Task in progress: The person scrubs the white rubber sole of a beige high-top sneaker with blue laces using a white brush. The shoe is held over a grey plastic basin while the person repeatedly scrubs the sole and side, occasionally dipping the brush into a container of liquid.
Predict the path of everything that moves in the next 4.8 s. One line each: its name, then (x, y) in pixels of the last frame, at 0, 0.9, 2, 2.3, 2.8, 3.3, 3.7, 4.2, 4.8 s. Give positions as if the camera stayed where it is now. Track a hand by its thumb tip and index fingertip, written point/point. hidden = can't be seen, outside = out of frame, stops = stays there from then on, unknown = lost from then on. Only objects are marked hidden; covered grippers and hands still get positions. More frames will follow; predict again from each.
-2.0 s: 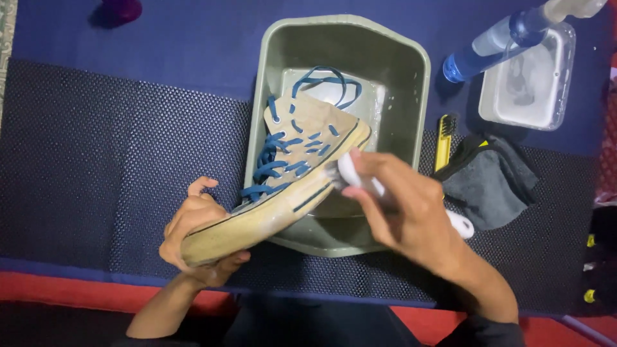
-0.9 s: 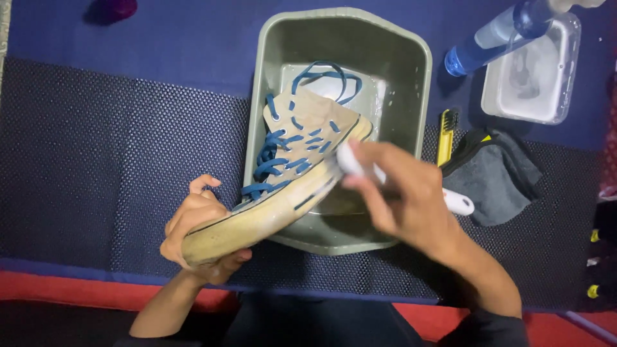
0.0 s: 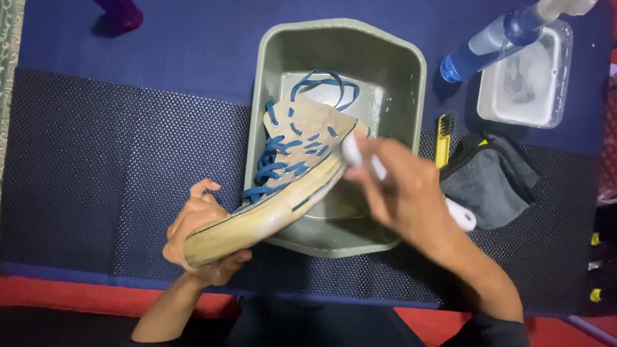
beige high-top sneaker with blue laces: (289, 178) (289, 181) (290, 179) (306, 165) (321, 149) (325, 143) (326, 144) (327, 146) (323, 141)
white long-handled brush with orange stripe: (405, 183) (407, 205) (406, 196) (426, 180) (424, 194) (418, 182) (435, 170) (439, 193) (431, 180)
left hand: (249, 253)/(230, 219) (251, 254)/(230, 221) (256, 252)/(235, 220) (287, 248)/(255, 213) (297, 232)/(269, 200) (297, 227)/(275, 199) (301, 231)/(276, 198) (301, 232)/(277, 200) (296, 229)/(271, 197)
right hand: (352, 169)/(356, 144) (354, 188)/(351, 157) (356, 186)/(350, 147) (372, 165)/(366, 132) (376, 183)/(365, 154) (371, 188)/(354, 185) (389, 170)/(367, 148) (378, 192)/(348, 167) (388, 158)/(381, 135)

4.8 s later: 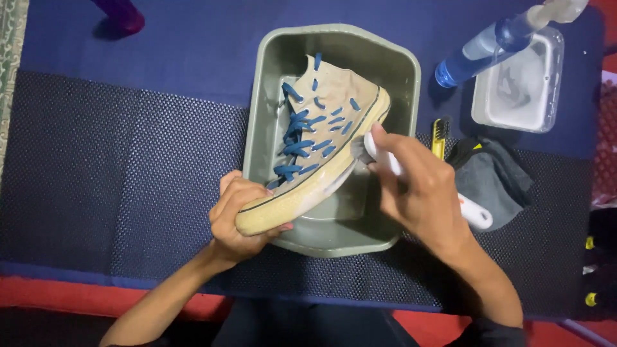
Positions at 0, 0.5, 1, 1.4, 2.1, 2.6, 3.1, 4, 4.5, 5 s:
white long-handled brush with orange stripe: (424, 181) (415, 180) (414, 185) (416, 190) (423, 165) (417, 174) (415, 169) (415, 150) (407, 169) (421, 191)
left hand: (292, 230)/(267, 198) (287, 227)/(264, 193) (291, 220)/(266, 198) (293, 222)/(267, 199) (293, 223)/(268, 201) (296, 226)/(270, 203) (294, 227)/(270, 203) (293, 224)/(269, 202) (296, 229)/(275, 205) (293, 233)/(295, 217)
right hand: (382, 160)/(375, 137) (375, 156)/(376, 129) (372, 164)/(370, 139) (367, 164)/(361, 141) (364, 199)/(353, 152) (345, 217)/(329, 195) (351, 199)/(328, 189) (364, 205)/(337, 177) (331, 222)/(319, 226) (323, 258)/(322, 262)

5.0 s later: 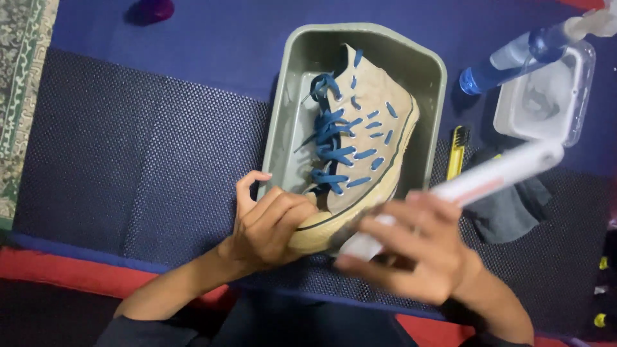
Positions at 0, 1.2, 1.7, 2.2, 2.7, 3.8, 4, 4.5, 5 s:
beige high-top sneaker with blue laces: (355, 149) (364, 139) (364, 143) (362, 142) (358, 138) (354, 137) stops
white long-handled brush with orange stripe: (448, 197) (449, 256) (431, 286) (439, 267) (443, 261) (449, 237) (455, 233) (441, 216) (433, 212)
left hand: (314, 229)/(315, 213) (340, 219)/(347, 205) (338, 219)/(349, 207) (334, 220)/(344, 207) (327, 220)/(340, 205) (325, 221)/(334, 205) (327, 235)/(333, 203) (332, 231)/(328, 205) (328, 233)/(327, 205)
right hand: (343, 257)/(342, 261) (331, 285)/(319, 279) (327, 285)/(304, 277) (330, 290)/(309, 281) (329, 282)/(313, 280) (314, 280)/(323, 277) (334, 269)/(324, 272) (334, 264)/(329, 262) (330, 267)/(327, 271)

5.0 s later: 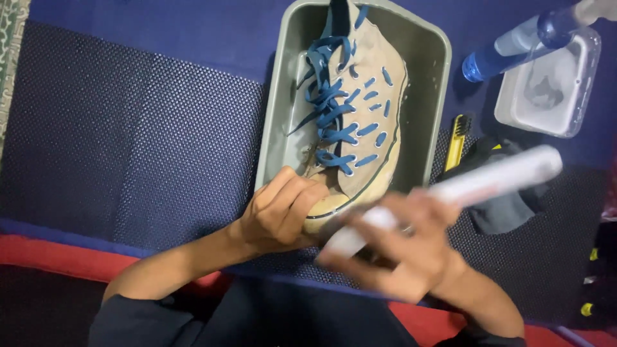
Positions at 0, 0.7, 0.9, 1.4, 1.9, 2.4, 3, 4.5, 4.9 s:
beige high-top sneaker with blue laces: (354, 117) (354, 118) (353, 118) (352, 122) (344, 121) (343, 121) (340, 126) (341, 135) (341, 136)
white long-handled brush with orange stripe: (439, 200) (446, 187) (452, 178) (445, 163) (443, 161) (442, 158) (448, 139) (442, 153) (451, 138)
left hand: (329, 221)/(327, 192) (328, 208)/(327, 192) (333, 214)/(325, 192) (322, 225)/(313, 198) (315, 205)/(305, 199) (316, 202)/(307, 195) (310, 207)/(304, 201) (304, 216)/(290, 197) (312, 223)/(289, 194)
right hand: (330, 256)/(327, 260) (348, 229)/(350, 238) (358, 213)/(356, 225) (379, 196)/(359, 199) (369, 201)/(362, 208) (369, 200)/(362, 207) (398, 183)/(376, 169) (377, 208)/(355, 193) (400, 172)/(381, 148)

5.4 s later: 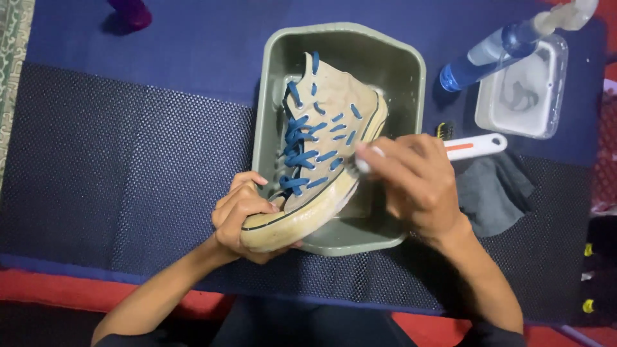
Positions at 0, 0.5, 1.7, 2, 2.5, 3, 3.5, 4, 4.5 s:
white long-handled brush with orange stripe: (431, 152) (418, 178) (425, 186) (430, 185) (430, 187) (443, 164) (423, 167) (423, 174) (422, 195)
right hand: (376, 174)/(358, 151) (378, 168)/(368, 152) (376, 158)/(386, 126) (376, 151)/(386, 126) (382, 149)/(383, 125) (389, 123)/(392, 95) (381, 156)/(377, 136) (381, 169)/(373, 145) (372, 191)/(372, 160)

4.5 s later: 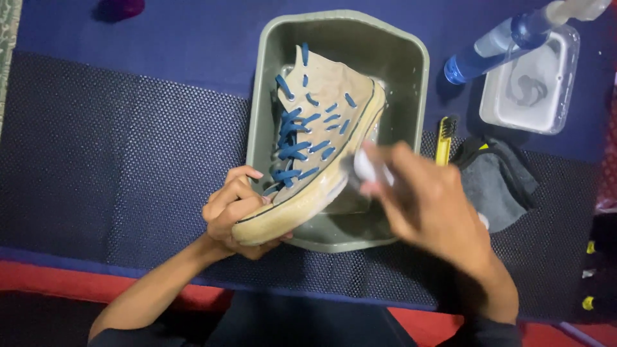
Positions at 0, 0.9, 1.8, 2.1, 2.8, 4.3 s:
white long-handled brush with orange stripe: (419, 192) (423, 174) (415, 185) (398, 177) (362, 181) (345, 233)
left hand: (288, 236)/(267, 202) (286, 233)/(265, 202) (289, 235)/(265, 202) (288, 234)/(264, 201) (239, 230)/(264, 209) (269, 212)/(279, 222)
right hand: (367, 187)/(368, 154) (368, 163)/(365, 132) (349, 211)/(317, 182) (328, 218)/(301, 210) (263, 238)/(266, 241) (260, 288)/(225, 284)

